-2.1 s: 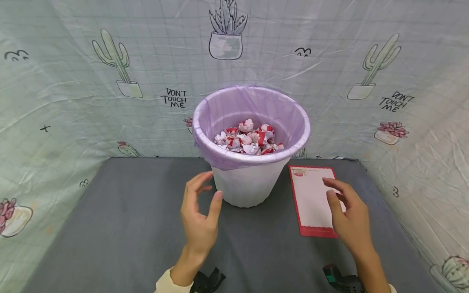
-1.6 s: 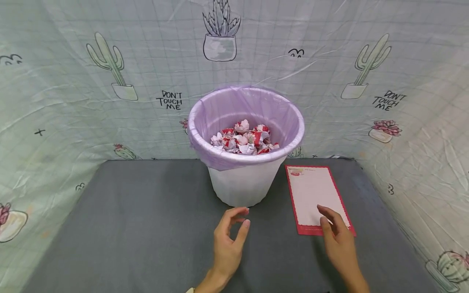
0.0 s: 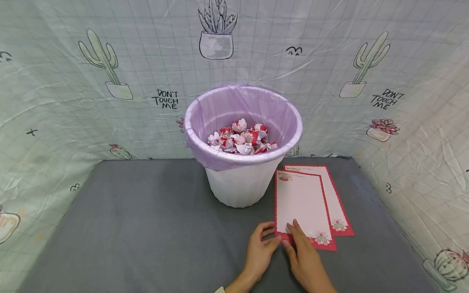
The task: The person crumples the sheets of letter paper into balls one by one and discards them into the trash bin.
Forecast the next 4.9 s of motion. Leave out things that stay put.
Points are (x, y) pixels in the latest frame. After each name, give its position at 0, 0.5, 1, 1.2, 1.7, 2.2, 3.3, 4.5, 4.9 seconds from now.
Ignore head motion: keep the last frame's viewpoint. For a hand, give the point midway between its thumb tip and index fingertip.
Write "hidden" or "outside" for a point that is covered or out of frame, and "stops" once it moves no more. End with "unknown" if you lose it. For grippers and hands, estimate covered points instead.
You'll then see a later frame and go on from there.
red-bordered letter paper sheet: (303, 208) (298, 217) (293, 226) (287, 234) (257, 219) (254, 228) (242, 240) (221, 242) (221, 241)
left hand: (277, 230) (271, 233) (267, 228) (258, 231) (247, 236) (230, 207) (235, 222) (213, 211) (214, 212)
right hand: (284, 234) (277, 241) (285, 224) (275, 226) (249, 233) (275, 224) (246, 217) (234, 274) (235, 259)

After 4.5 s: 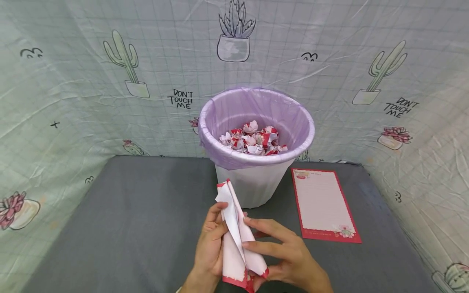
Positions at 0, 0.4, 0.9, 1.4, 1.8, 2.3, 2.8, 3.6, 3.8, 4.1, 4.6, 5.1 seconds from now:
red-bordered letter paper sheet: (237, 238) (237, 237) (267, 229) (257, 230) (254, 236) (262, 237) (270, 236) (264, 240) (258, 236) (256, 235) (259, 236) (265, 246)
left hand: (225, 209) (226, 210) (256, 231) (245, 222) (245, 226) (255, 237) (259, 245) (263, 242) (259, 238) (256, 237) (256, 246) (259, 251)
right hand: (246, 270) (247, 256) (277, 241) (268, 238) (257, 249) (257, 232) (269, 227) (264, 233) (264, 232) (258, 246) (258, 238) (264, 226)

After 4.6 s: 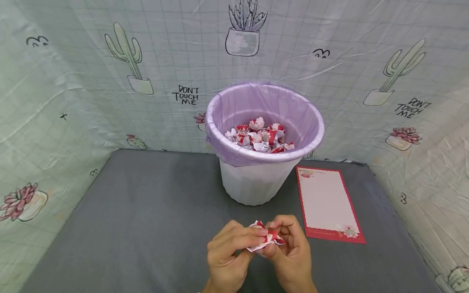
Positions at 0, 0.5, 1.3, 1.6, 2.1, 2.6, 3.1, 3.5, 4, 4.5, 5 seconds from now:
red-bordered letter paper sheet: (266, 237) (272, 247) (256, 240) (257, 243) (253, 241) (258, 234) (265, 238) (262, 245) (255, 238) (256, 247) (263, 255)
left hand: (263, 247) (266, 252) (249, 226) (253, 232) (250, 232) (253, 235) (260, 242) (259, 252) (250, 238) (252, 244) (263, 253)
right hand: (264, 238) (270, 226) (257, 237) (255, 239) (252, 237) (260, 234) (267, 246) (264, 256) (255, 246) (249, 251) (257, 256)

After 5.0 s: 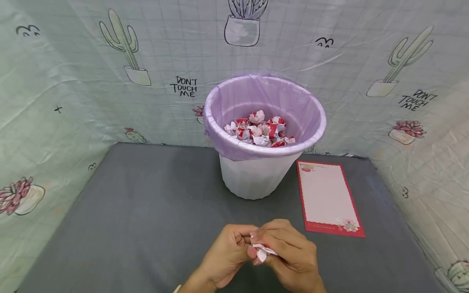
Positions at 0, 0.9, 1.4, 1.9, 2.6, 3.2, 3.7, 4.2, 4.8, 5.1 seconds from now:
red-bordered letter paper sheet: (262, 251) (268, 233) (267, 230) (254, 231) (266, 250) (263, 250) (272, 231) (258, 240) (263, 244) (266, 241)
left hand: (262, 249) (259, 236) (255, 225) (254, 227) (259, 239) (262, 238) (259, 231) (257, 241) (263, 248) (263, 243)
right hand: (256, 251) (267, 221) (259, 237) (249, 235) (256, 256) (252, 254) (263, 228) (263, 229) (270, 230) (275, 226)

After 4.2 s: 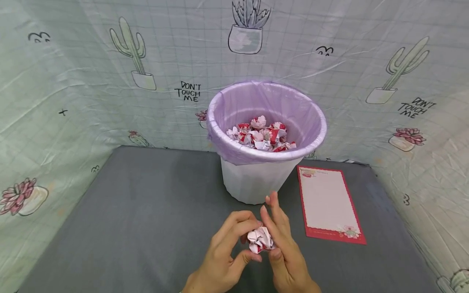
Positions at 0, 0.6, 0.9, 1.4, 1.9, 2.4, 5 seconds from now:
red-bordered letter paper sheet: (260, 240) (265, 245) (267, 243) (262, 237) (256, 241) (263, 246) (253, 271)
left hand: (259, 242) (264, 249) (265, 244) (259, 240) (257, 243) (256, 240) (250, 267)
right hand: (265, 229) (271, 231) (276, 228) (266, 239) (260, 241) (252, 244) (249, 266)

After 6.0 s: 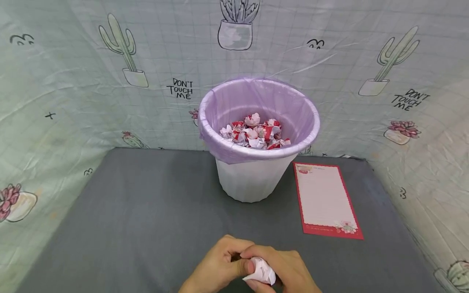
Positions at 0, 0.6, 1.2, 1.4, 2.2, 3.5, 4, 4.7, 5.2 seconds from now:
red-bordered letter paper sheet: (261, 271) (259, 257) (261, 244) (253, 234) (262, 243) (260, 243) (265, 251) (262, 232) (263, 262)
left hand: (252, 269) (254, 266) (254, 243) (247, 234) (251, 242) (257, 253) (258, 263) (252, 245) (253, 270)
right hand: (246, 266) (250, 259) (248, 240) (242, 231) (251, 245) (266, 241) (268, 242) (265, 232) (271, 254)

